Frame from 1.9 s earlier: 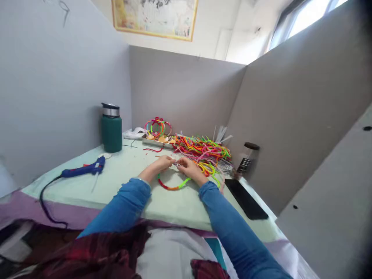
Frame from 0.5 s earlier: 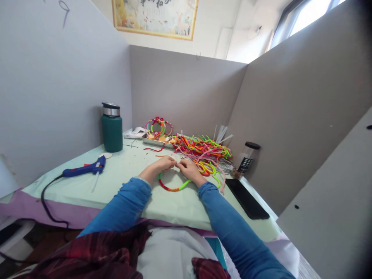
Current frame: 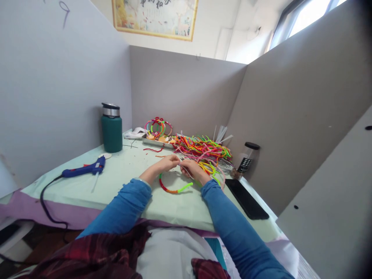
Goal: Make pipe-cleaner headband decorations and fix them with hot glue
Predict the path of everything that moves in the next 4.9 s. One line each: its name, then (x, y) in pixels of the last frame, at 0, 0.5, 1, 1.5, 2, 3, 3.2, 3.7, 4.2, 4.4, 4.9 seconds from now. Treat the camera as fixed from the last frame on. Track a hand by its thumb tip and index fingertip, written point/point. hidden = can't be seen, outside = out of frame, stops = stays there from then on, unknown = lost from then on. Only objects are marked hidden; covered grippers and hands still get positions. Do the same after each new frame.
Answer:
light pink pipe cleaner: (205, 164) (204, 160) (205, 162) (205, 163) (222, 174) (192, 156) (191, 151) (190, 147) (193, 155) stops
left hand: (182, 164)/(179, 165) (181, 161)/(181, 161) (181, 160)/(179, 163) (182, 164)/(176, 168) (180, 170)/(175, 171) (180, 164)/(180, 167) (184, 162)/(183, 167) (185, 161)/(182, 166) (187, 164)/(185, 171) (186, 164)/(184, 170) (184, 162)/(182, 167)
right hand: (180, 164)/(182, 169) (182, 160)/(184, 164) (181, 160)/(182, 165) (179, 163)/(181, 168) (219, 166)/(223, 171) (190, 152)/(190, 154) (191, 152)/(191, 151) (184, 152)/(184, 153) (198, 151)/(197, 152) (203, 151)/(202, 153) (210, 148)/(205, 152)

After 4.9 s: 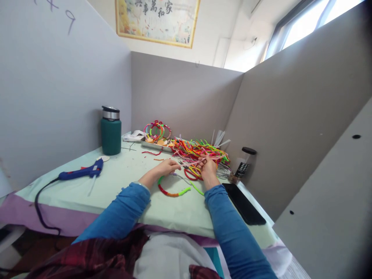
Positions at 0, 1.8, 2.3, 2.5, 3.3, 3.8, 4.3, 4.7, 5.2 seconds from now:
light pink pipe cleaner: (192, 161) (187, 160) (185, 158) (184, 159) (186, 157) (186, 157) (184, 157) (182, 155) (181, 158)
left hand: (182, 166)/(180, 171) (170, 149)/(167, 157) (166, 151)/(167, 151) (162, 149)/(166, 151) (166, 152)/(166, 155) (166, 149)/(169, 151) (163, 147)/(164, 148) (160, 147)/(161, 149) (167, 152)/(167, 153)
right hand: (208, 152)/(203, 156) (208, 153)/(207, 160) (202, 156)/(203, 156) (202, 156)/(202, 156) (211, 151)/(211, 153) (210, 153)/(211, 157) (205, 154)/(207, 158) (207, 152)/(208, 152) (199, 157)/(199, 155)

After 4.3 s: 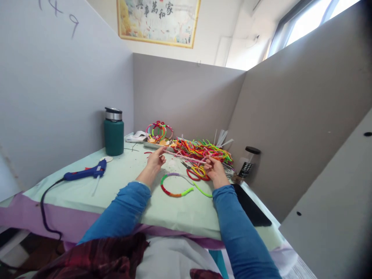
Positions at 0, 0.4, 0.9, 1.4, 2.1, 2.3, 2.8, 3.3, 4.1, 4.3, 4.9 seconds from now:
light pink pipe cleaner: (187, 157) (184, 155) (184, 158) (184, 156) (186, 155) (186, 155) (187, 155) (196, 160) (202, 167) stops
left hand: (165, 147)/(166, 148) (162, 147)/(164, 149) (170, 152)/(169, 153) (166, 149)/(169, 150) (167, 150)/(168, 149) (167, 150)/(168, 151) (168, 153)/(167, 152) (179, 159)/(178, 158) (181, 162)/(178, 163) (182, 163)/(179, 164) (184, 166)/(183, 167)
right hand: (208, 154)/(210, 157) (210, 152)/(211, 152) (202, 157)/(202, 154) (206, 156)/(206, 154) (211, 155)/(212, 153) (211, 155)/(213, 154) (212, 154)/(213, 154) (188, 158)/(187, 154) (181, 162)/(179, 164) (180, 162)/(179, 161) (189, 157)/(190, 163)

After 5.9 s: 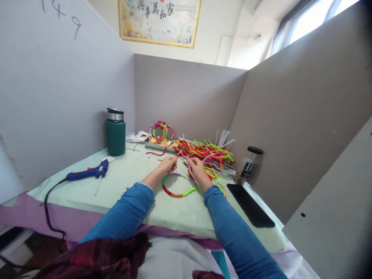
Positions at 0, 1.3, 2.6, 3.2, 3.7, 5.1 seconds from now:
light pink pipe cleaner: (204, 165) (205, 159) (208, 158) (199, 144) (198, 145) (191, 144)
left hand: (178, 158)/(176, 164) (175, 162)/(177, 165) (185, 165)/(187, 160) (183, 166)/(183, 163) (180, 172)/(181, 172) (183, 170)/(183, 172)

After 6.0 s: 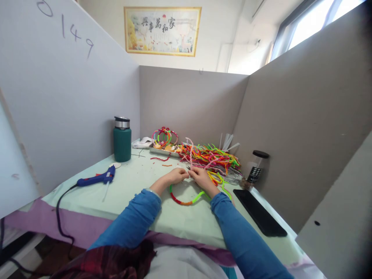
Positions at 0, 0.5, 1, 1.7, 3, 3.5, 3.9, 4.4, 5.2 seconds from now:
light pink pipe cleaner: (191, 153) (189, 158) (192, 161) (190, 161) (193, 159) (206, 152) (213, 155) (221, 164) (214, 159)
left hand: (190, 176)/(187, 179) (189, 180)/(188, 179) (188, 181)/(187, 180) (191, 179)/(187, 181) (193, 176)/(193, 178) (194, 179)/(193, 181) (193, 168)/(192, 170) (193, 169)/(192, 171) (192, 170)/(192, 167)
right hand: (189, 172)/(192, 177) (190, 170)/(191, 175) (190, 170)/(193, 175) (190, 171)/(192, 176) (193, 166)/(192, 170) (195, 164)/(194, 168) stops

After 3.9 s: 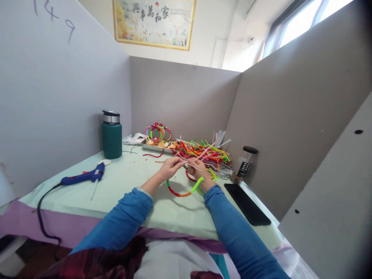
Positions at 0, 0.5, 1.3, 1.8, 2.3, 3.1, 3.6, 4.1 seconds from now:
multicolored pipe-cleaner-wrapped headband: (180, 195) (180, 194) (179, 195) (179, 193) (180, 187) (178, 180) stops
light pink pipe cleaner: (206, 150) (213, 159) (206, 154) (204, 157) (202, 162) (202, 163) (201, 161) (195, 143)
left hand: (185, 163)/(184, 166) (186, 165)/(185, 167) (185, 166)/(185, 163) (184, 164)/(185, 164) (179, 158)/(178, 160) (179, 160)/(174, 164) stops
right hand: (188, 160)/(190, 163) (188, 160)/(190, 163) (186, 162)/(188, 165) (186, 163)/(188, 165) (184, 163)/(183, 167) (183, 162)/(181, 159) stops

